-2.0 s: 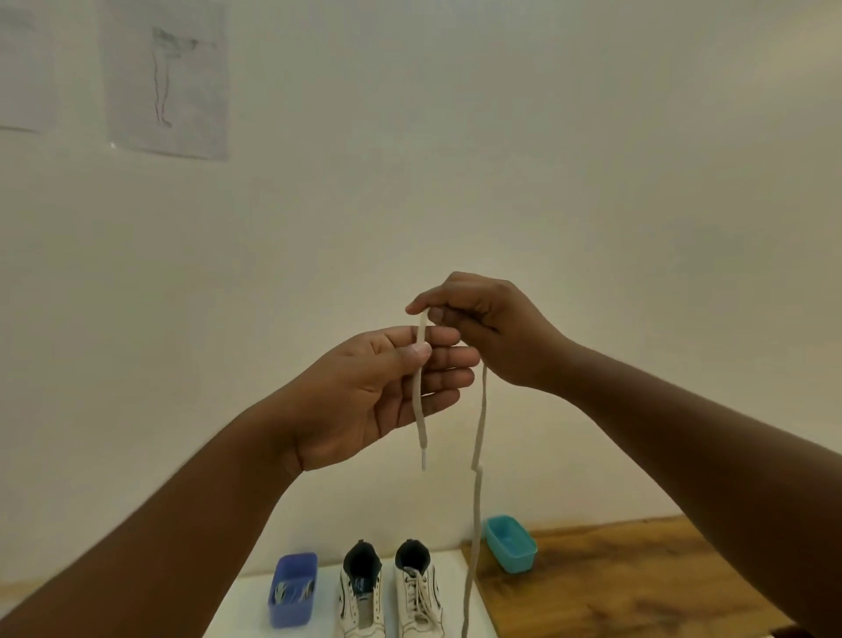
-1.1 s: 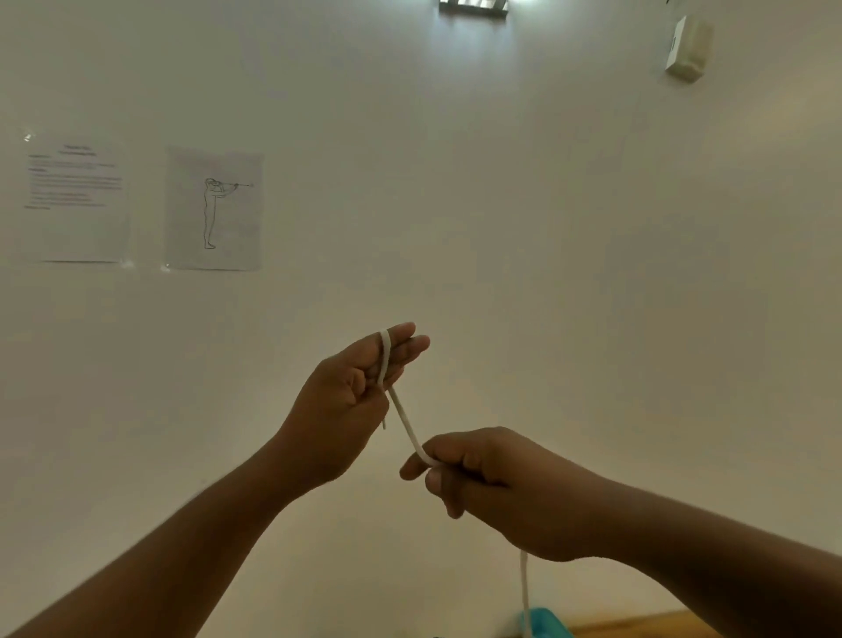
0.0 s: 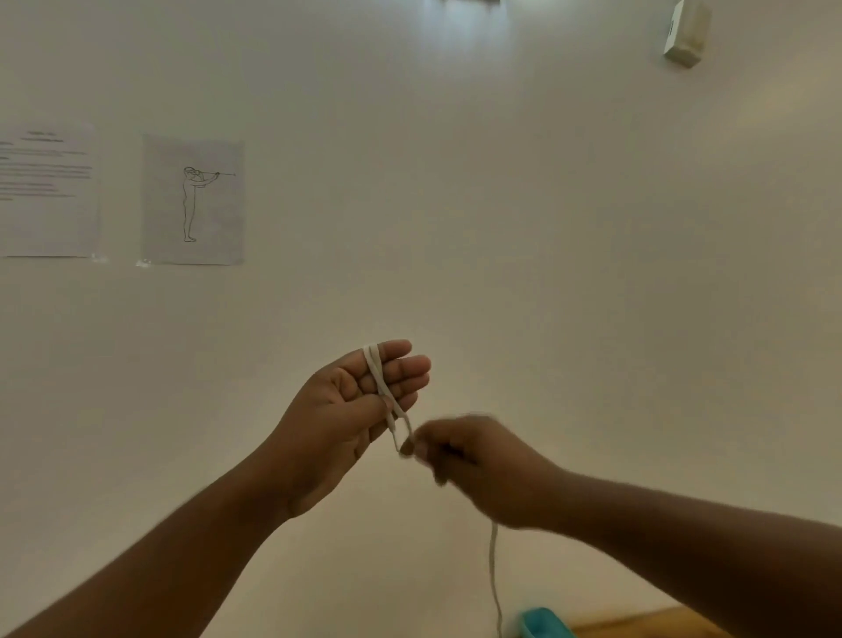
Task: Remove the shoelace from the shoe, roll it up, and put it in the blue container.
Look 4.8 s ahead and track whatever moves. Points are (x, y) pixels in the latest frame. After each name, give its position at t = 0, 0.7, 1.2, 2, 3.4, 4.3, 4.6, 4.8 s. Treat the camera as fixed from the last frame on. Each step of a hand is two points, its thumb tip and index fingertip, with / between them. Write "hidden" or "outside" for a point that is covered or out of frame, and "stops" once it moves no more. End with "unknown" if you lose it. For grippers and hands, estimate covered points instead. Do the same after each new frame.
white shoelace: (392, 401) (393, 430) (430, 433) (419, 444) (383, 430) (394, 431) (356, 414) (351, 434)
left hand: (383, 406)/(407, 354) (383, 442)/(410, 409) (431, 444)/(461, 417) (402, 469)/(441, 442) (380, 453)/(403, 415) (389, 442)/(416, 408) (349, 420)/(370, 385) (344, 442)/(366, 409)
right hand: (425, 444)/(407, 455) (428, 412)/(431, 442) (435, 410)/(432, 425) (449, 419)/(448, 444) (418, 443)/(416, 469) (419, 499)/(407, 519) (422, 535)/(406, 557) (424, 500)/(415, 526)

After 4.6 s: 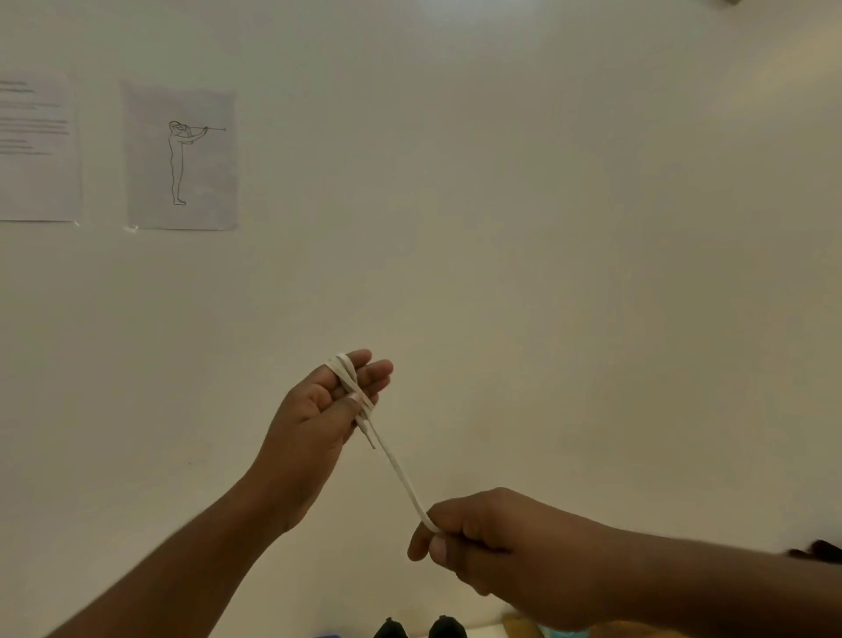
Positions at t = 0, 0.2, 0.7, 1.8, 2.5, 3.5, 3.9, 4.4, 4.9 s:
white shoelace: (357, 392) (350, 415) (432, 475) (440, 485) (409, 463) (412, 460) (418, 465) (399, 458) (401, 456)
left hand: (349, 398)/(373, 359) (344, 422)/(369, 385) (431, 488)/(463, 470) (441, 474)/(470, 474) (389, 429)/(432, 423) (391, 438)/(433, 430) (417, 516)/(441, 437) (396, 484)/(421, 429) (398, 471)/(425, 418)
right hand: (433, 532)/(414, 556) (437, 496)/(425, 525) (433, 356)/(428, 392) (444, 403)/(447, 426) (426, 509)/(420, 525) (424, 483)/(439, 481) (434, 486)/(442, 493) (418, 502)/(421, 478) (429, 486)/(432, 463)

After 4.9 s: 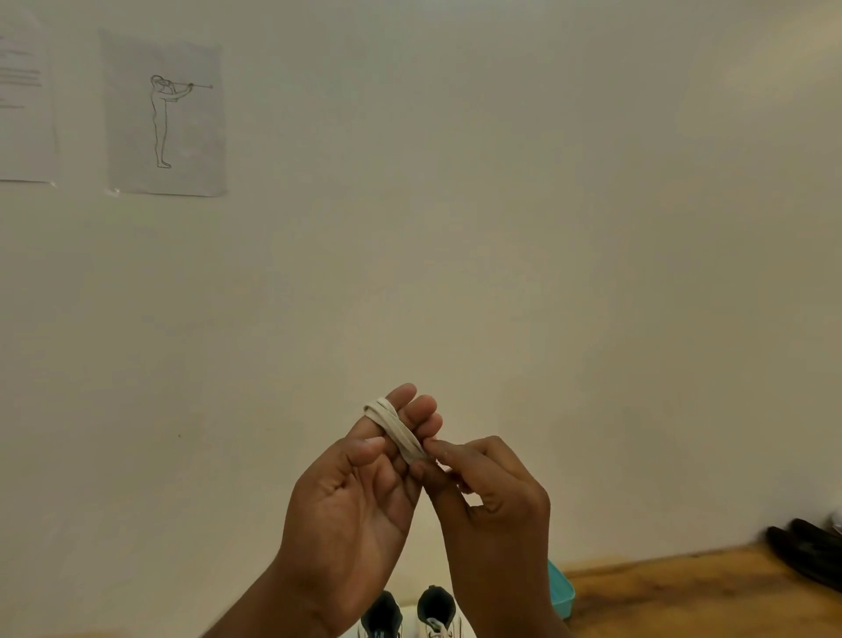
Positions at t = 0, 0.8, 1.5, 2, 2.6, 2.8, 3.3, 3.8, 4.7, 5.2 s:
white shoelace: (395, 429) (393, 442) (399, 446) (405, 452) (407, 454) (406, 455) (419, 463) (422, 478) (461, 431) (489, 411)
left hand: (391, 444)/(420, 391) (375, 457)/(421, 412) (399, 461)/(422, 413) (404, 469)/(433, 422) (410, 474)/(435, 422) (405, 476)/(432, 426) (409, 476)/(438, 440) (398, 489)/(409, 474) (452, 507)/(403, 413) (433, 501)/(380, 407)
right hand: (422, 461)/(426, 438) (416, 472)/(428, 459) (425, 472)/(435, 454) (435, 475)/(445, 481) (435, 481)/(441, 460) (433, 478)/(442, 462) (453, 477)/(460, 475) (452, 486)/(455, 489) (491, 446)/(477, 443) (517, 433)/(508, 434)

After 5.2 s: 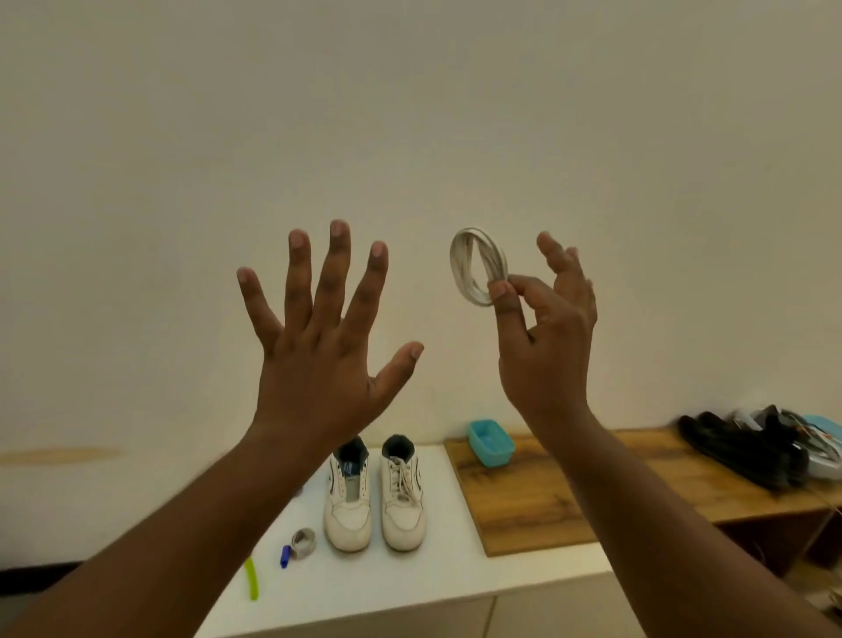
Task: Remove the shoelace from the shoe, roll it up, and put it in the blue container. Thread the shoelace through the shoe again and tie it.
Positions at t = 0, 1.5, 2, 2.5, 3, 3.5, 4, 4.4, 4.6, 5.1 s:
white shoelace: (478, 266) (427, 404) (481, 433) (488, 437) (474, 439) stops
left hand: (414, 338)/(370, 244) (398, 446)/(389, 394) (452, 462)/(443, 430) (473, 445)/(465, 419) (480, 455)/(471, 430) (474, 457)/(471, 429) (473, 451)/(471, 422) (451, 443)/(443, 407) (416, 455)/(404, 420) (385, 468)/(373, 435)
right hand: (502, 287)/(493, 290) (443, 412)/(438, 417) (493, 436)/(496, 440) (495, 442)/(502, 435) (480, 443)/(486, 443) (478, 437)/(484, 447) (478, 433)/(482, 440) (463, 425)/(469, 422) (439, 424)/(444, 419) (417, 448)/(423, 437)

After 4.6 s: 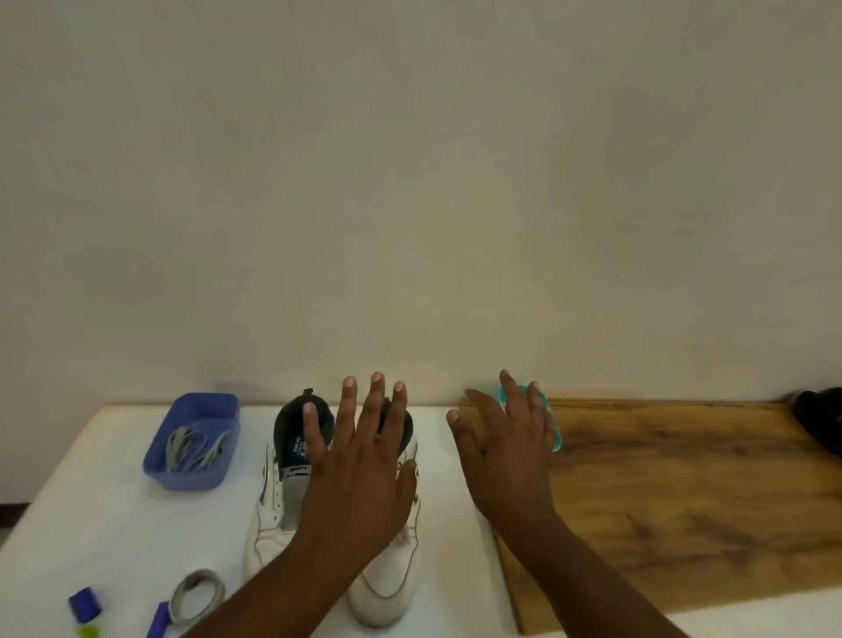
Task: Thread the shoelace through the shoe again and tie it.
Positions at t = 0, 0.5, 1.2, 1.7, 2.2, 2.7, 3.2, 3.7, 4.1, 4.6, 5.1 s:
white shoelace: (376, 460) (376, 460) (381, 483) (382, 485) (384, 487) (393, 502) (398, 515) (394, 510) (396, 508) (381, 516) (384, 519)
white sneaker: (392, 539) (392, 539) (392, 539) (392, 539) (392, 539) (380, 554) (383, 553) (378, 556) (372, 559) (372, 552) (372, 552)
left hand: (410, 461)/(393, 390) (337, 523)/(318, 442) (358, 524)/(365, 480) (354, 517)/(360, 507) (356, 504)/(353, 472) (377, 500)/(385, 478) (379, 499)/(376, 503) (387, 507)/(372, 517) (407, 527)/(392, 524) (287, 426)/(291, 439) (325, 485)/(326, 460)
right hand: (460, 411)/(469, 391) (411, 477)/(426, 441) (376, 512)/(372, 516) (397, 508)/(399, 511) (397, 487)/(394, 509) (493, 526)/(475, 536) (466, 464)/(485, 441) (453, 454)/(436, 420) (409, 470)/(418, 416) (459, 453)/(481, 424) (423, 548)/(431, 546)

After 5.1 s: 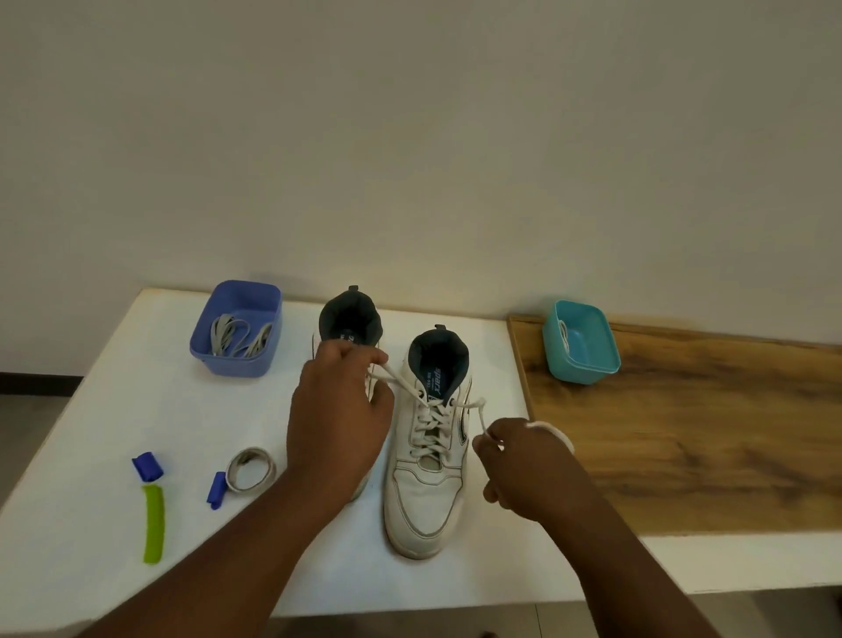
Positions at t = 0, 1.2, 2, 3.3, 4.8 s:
white shoelace: (432, 421) (434, 424) (435, 419) (419, 403) (425, 413)
left hand: (382, 380)/(383, 357) (427, 395)/(427, 397) (420, 387)/(419, 384) (384, 361)/(387, 357) (417, 384)/(417, 382)
right hand: (478, 450)/(483, 449) (438, 415)/(437, 378) (438, 419)/(446, 372) (414, 420)/(440, 370) (411, 430)/(438, 373)

